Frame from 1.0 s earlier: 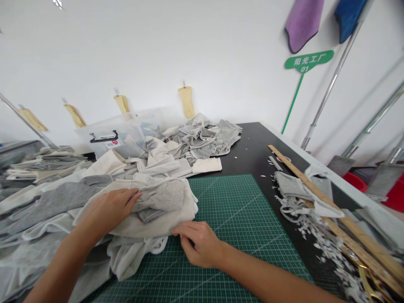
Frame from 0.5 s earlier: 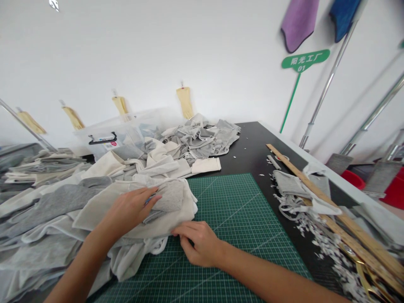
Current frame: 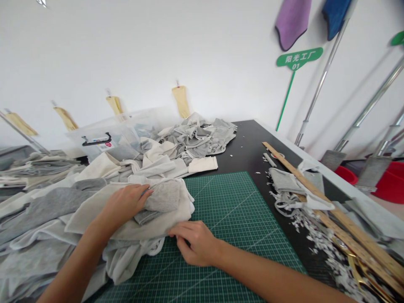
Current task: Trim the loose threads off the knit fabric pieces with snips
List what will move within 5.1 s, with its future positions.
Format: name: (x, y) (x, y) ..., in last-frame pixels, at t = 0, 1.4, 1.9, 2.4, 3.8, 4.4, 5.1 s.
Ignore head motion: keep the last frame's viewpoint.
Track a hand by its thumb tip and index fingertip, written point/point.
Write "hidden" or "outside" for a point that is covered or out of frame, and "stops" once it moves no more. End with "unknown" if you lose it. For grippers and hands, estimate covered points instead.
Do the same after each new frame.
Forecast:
small folded cream knit fabric piece: (203, 164) (203, 164) (203, 164) (201, 164) (221, 243) stops
blue-handled thread snips: hidden hidden hidden (181, 268) (182, 269) (176, 264) (205, 225)
right hand: (179, 239)/(166, 237) (194, 206)/(190, 210) (214, 173)/(209, 163) (205, 167)/(206, 161) (262, 236)/(245, 216) (248, 249)/(235, 224) (247, 248)/(236, 225)

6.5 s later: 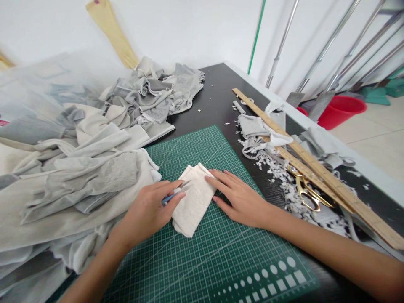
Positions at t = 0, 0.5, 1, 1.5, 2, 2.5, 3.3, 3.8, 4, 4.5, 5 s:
blue-handled thread snips: (174, 194) (176, 189) (165, 178) (168, 190) (168, 191) (175, 186) (174, 187) (178, 189) (176, 189) (177, 190) (181, 191)
left hand: (183, 194)/(185, 185) (182, 189)/(185, 182) (172, 181)/(173, 172) (174, 191)/(177, 184) (177, 191)/(180, 182) (182, 187)/(184, 180) (180, 187)/(182, 182) (183, 189)/(185, 181) (183, 190)/(185, 183) (184, 191)/(186, 184) (185, 194)/(187, 183)

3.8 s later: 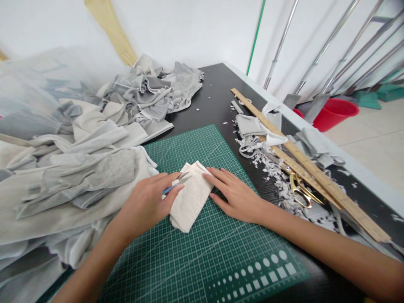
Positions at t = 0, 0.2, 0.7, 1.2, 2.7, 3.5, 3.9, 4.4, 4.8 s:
blue-handled thread snips: (175, 185) (174, 186) (175, 186) (179, 188) (179, 191) (179, 193) (179, 193) stops
left hand: (181, 186)/(182, 178) (181, 186)/(183, 180) (181, 188)/(184, 181) (183, 190)/(185, 180) (184, 194)/(188, 184) (184, 196)/(187, 186) (182, 195)/(186, 185) stops

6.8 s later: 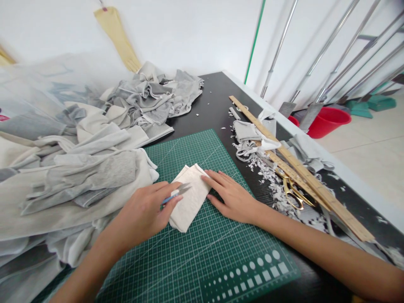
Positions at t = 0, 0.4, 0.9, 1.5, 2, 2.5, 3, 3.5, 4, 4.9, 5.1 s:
blue-handled thread snips: (175, 194) (180, 198) (181, 198) (181, 196) (183, 197) (182, 197) (183, 196) (184, 201) (187, 199) (188, 180) (187, 183)
left hand: (179, 198)/(183, 187) (183, 201)/(188, 190) (184, 202)/(190, 191) (183, 199)/(189, 190) (185, 202)/(191, 190) (184, 201)/(189, 191) (184, 201)/(190, 191) (187, 205)/(192, 193) (189, 202)/(194, 193) (190, 184)/(191, 178) (188, 184)/(189, 176)

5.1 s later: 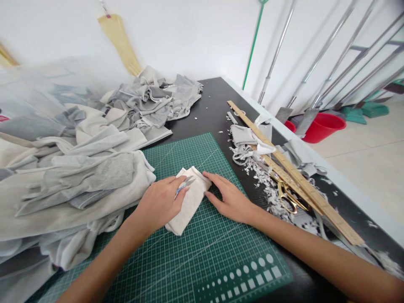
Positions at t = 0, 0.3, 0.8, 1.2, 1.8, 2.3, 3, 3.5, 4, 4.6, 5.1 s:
small folded cream knit fabric piece: (186, 200) (186, 200) (186, 200) (186, 200) (182, 199) (176, 191) (184, 165) (174, 145) (27, 106) (51, 209) (37, 213)
blue-handled thread snips: (183, 185) (168, 184) (156, 230) (158, 230) (156, 229) (155, 232) (157, 235) (158, 234) (159, 234) (163, 232) (164, 229)
left hand: (184, 187)/(185, 179) (171, 186)/(174, 181) (155, 233)/(164, 217) (158, 236)/(165, 219) (156, 236)/(164, 219) (154, 240)/(162, 223) (156, 247)/(163, 227) (158, 246)/(163, 228) (160, 244)/(161, 229) (163, 243)/(163, 229) (160, 237)/(161, 228)
right hand: (207, 193)/(201, 173) (208, 193)/(201, 174) (210, 193)/(202, 174) (216, 191)/(193, 186) (206, 189)/(174, 186) (194, 185)/(175, 179) (184, 170)/(189, 163) (169, 153)/(183, 143) (42, 138)/(56, 114) (111, 191)/(91, 180) (76, 214)/(48, 203)

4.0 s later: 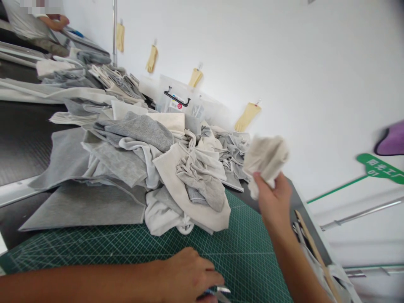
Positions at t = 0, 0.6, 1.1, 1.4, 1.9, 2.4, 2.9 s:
small folded cream knit fabric piece: (266, 162) (186, 187) (180, 182) (187, 179) (221, 159) (204, 177) (204, 179)
left hand: outside/(218, 289) outside/(217, 289) (209, 293)/(216, 286) (209, 295)/(216, 288) (209, 298)/(216, 289) stops
right hand: (251, 173)/(254, 162) (232, 221)/(225, 199) (190, 203)/(188, 182) (209, 190)/(199, 178) (238, 173)/(231, 162) (221, 186)/(218, 174) (195, 194)/(194, 181)

